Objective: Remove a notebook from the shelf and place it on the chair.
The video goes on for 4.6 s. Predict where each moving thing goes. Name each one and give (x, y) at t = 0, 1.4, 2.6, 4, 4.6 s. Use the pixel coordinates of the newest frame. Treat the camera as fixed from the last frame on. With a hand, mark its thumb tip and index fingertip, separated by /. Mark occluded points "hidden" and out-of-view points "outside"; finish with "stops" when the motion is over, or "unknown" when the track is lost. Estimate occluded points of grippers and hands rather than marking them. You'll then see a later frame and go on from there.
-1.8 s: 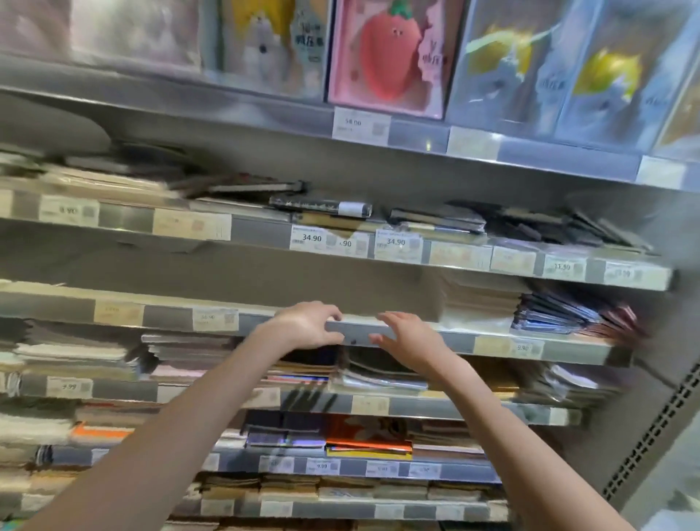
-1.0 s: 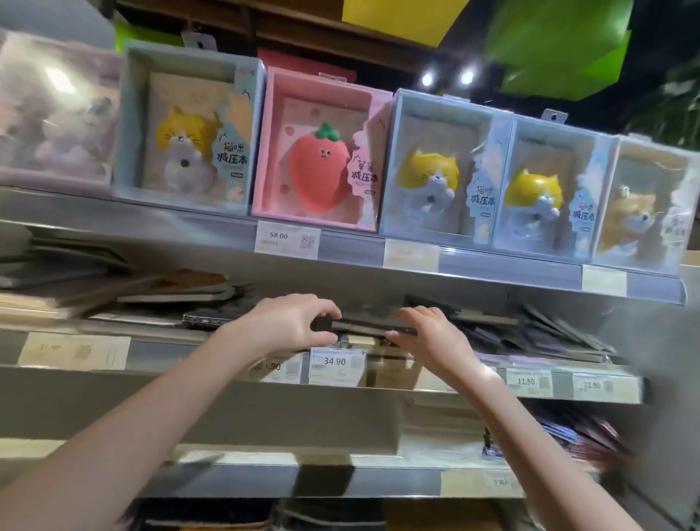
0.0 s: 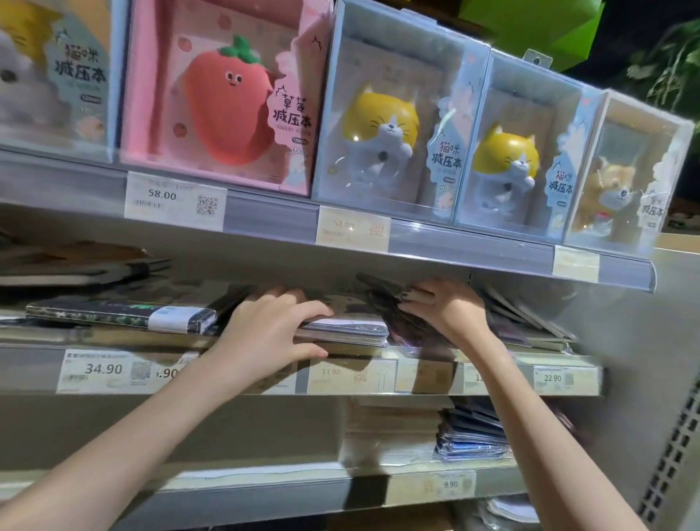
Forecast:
green illustrated notebook with white band: (334, 320) (320, 314) outside outside outside
brown monogram notebook: (413, 314) (456, 348) outside outside outside
left hand: (337, 340)/(340, 301) (234, 309)/(275, 273) outside outside outside
right hand: (400, 301)/(411, 289) (448, 327)/(450, 297) outside outside outside

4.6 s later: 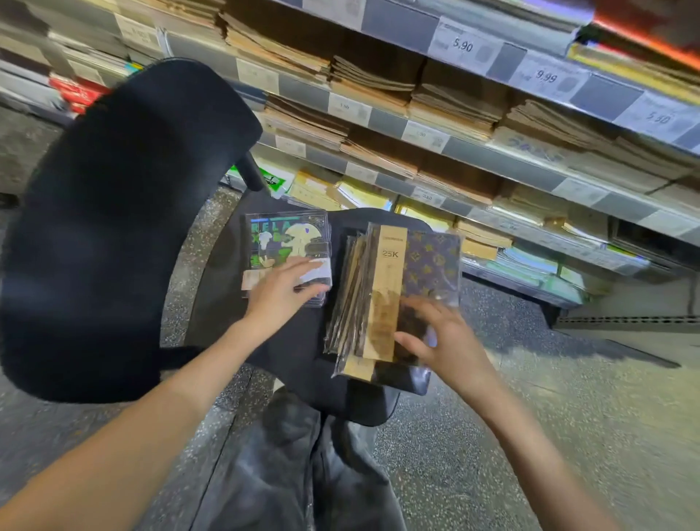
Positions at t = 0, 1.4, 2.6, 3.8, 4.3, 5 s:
brown monogram notebook: (411, 293) (406, 281) (424, 312) hidden hidden hidden
left hand: (326, 285)/(321, 260) (380, 333)/(390, 281) (540, 131)/(553, 82) unknown
right hand: (391, 331)/(399, 293) (399, 326)/(433, 274) (617, 179)/(666, 101) unknown

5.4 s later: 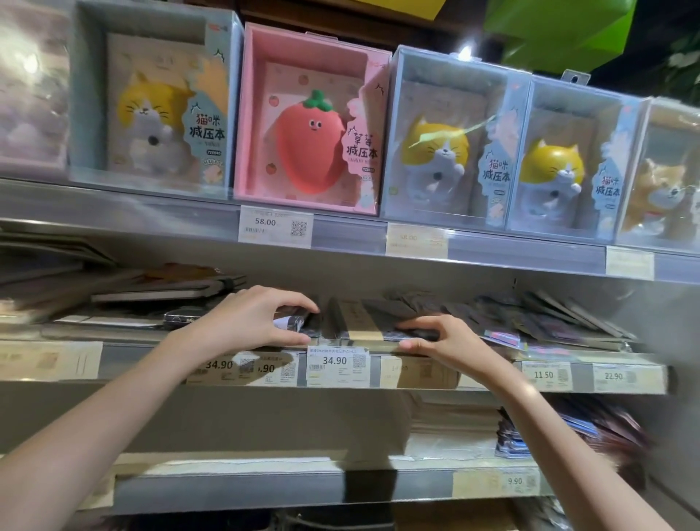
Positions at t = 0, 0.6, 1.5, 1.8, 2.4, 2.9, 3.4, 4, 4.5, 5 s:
teal-lettered illustrated notebook with white band: (230, 315) (227, 316) (204, 336) (201, 337) (200, 341) (180, 341) (53, 519) outside outside outside
dark checkered notebook with tan clasp: (388, 324) (381, 317) (375, 321) (373, 334) (382, 340) (391, 339) (423, 467) outside outside outside
left hand: (315, 338)/(322, 307) (314, 325)/(321, 305) (285, 347)/(295, 325) (279, 348)/(283, 333) (279, 327)/(269, 308) (263, 321)/(252, 319) (181, 419)/(182, 411) outside outside outside
right hand: (394, 341)/(392, 323) (378, 312)/(384, 314) (399, 330)/(399, 308) (393, 351)/(395, 325) (367, 327)/(397, 312) (357, 340)/(391, 335) (370, 521)/(439, 483) outside outside outside

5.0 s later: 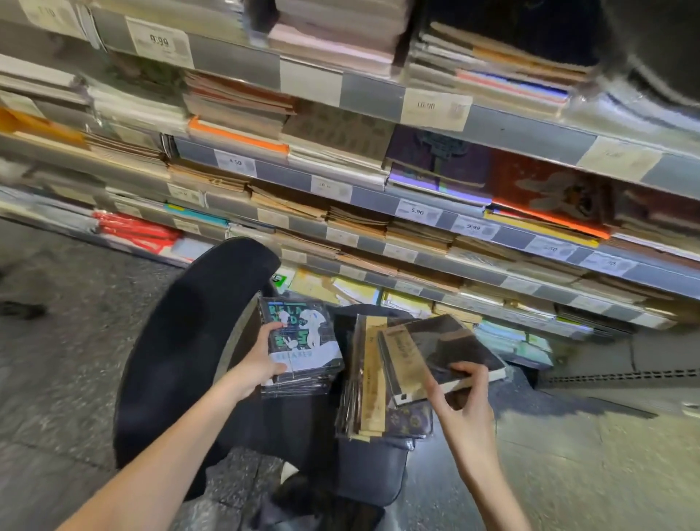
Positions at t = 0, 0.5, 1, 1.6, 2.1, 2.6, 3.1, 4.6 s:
teal-lettered illustrated notebook with white band: (301, 337) (299, 342) (300, 343) (301, 350) (290, 392) (290, 392) hidden hidden
dark checkered notebook with tan clasp: (440, 357) (422, 355) (410, 362) (403, 375) (409, 395) (409, 395) hidden hidden
left hand: (285, 370)/(285, 327) (278, 379)/(284, 338) (278, 385)/(288, 355) (317, 382)/(324, 358) (355, 349)/(363, 329) (418, 279)/(427, 252) (583, 56)/(588, 20) unknown
right hand: (424, 376)/(446, 365) (409, 381)/(431, 371) (398, 407)/(417, 396) (417, 430)/(418, 408) (450, 378)/(450, 359) (517, 300)/(517, 272) outside/(699, 14) unknown

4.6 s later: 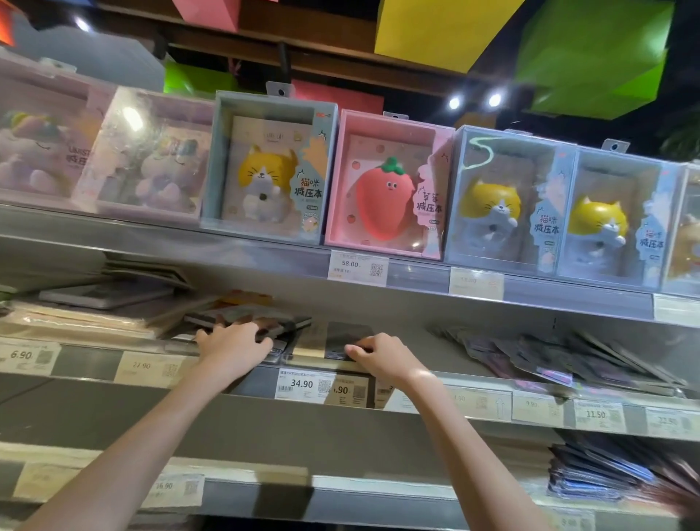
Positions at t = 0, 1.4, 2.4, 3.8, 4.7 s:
green illustrated notebook with white band: (249, 322) (248, 326) (250, 341) (239, 349) outside
dark checkered notebook with tan clasp: (334, 345) (357, 332) (381, 358) (420, 365) outside
left hand: (268, 334)/(259, 331) (282, 312)/(280, 310) (288, 331)/(275, 317) (261, 346)/(257, 339) outside
right hand: (346, 343)/(349, 352) (374, 324)/(373, 327) (373, 349)/(388, 334) (413, 365)/(429, 359) outside

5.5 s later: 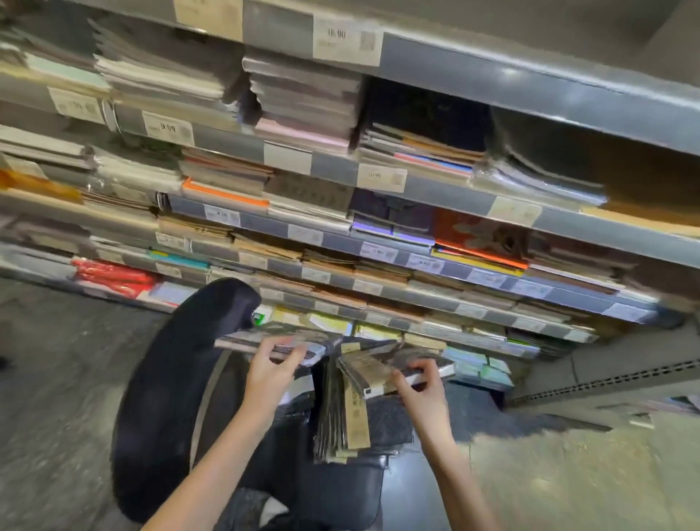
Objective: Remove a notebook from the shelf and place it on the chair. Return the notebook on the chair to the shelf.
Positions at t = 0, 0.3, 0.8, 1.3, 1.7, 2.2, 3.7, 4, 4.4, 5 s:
green illustrated notebook with white band: (276, 343) (275, 357) (278, 359) (283, 372) (282, 372) (274, 376) hidden hidden hidden hidden
dark checkered notebook with tan clasp: (394, 368) (386, 363) (381, 384) (379, 387) (379, 387) (379, 387) hidden hidden hidden hidden
left hand: (306, 344)/(297, 340) (297, 369)/(289, 358) (295, 378)/(288, 365) (288, 403)/(282, 391) (306, 395)/(307, 378) (339, 362)/(343, 346) outside outside outside outside
right hand: (391, 368)/(403, 367) (384, 379)/(394, 371) (380, 436)/(385, 421) (383, 451)/(382, 442) (364, 425)/(364, 423) (368, 384)/(368, 375) outside outside outside outside

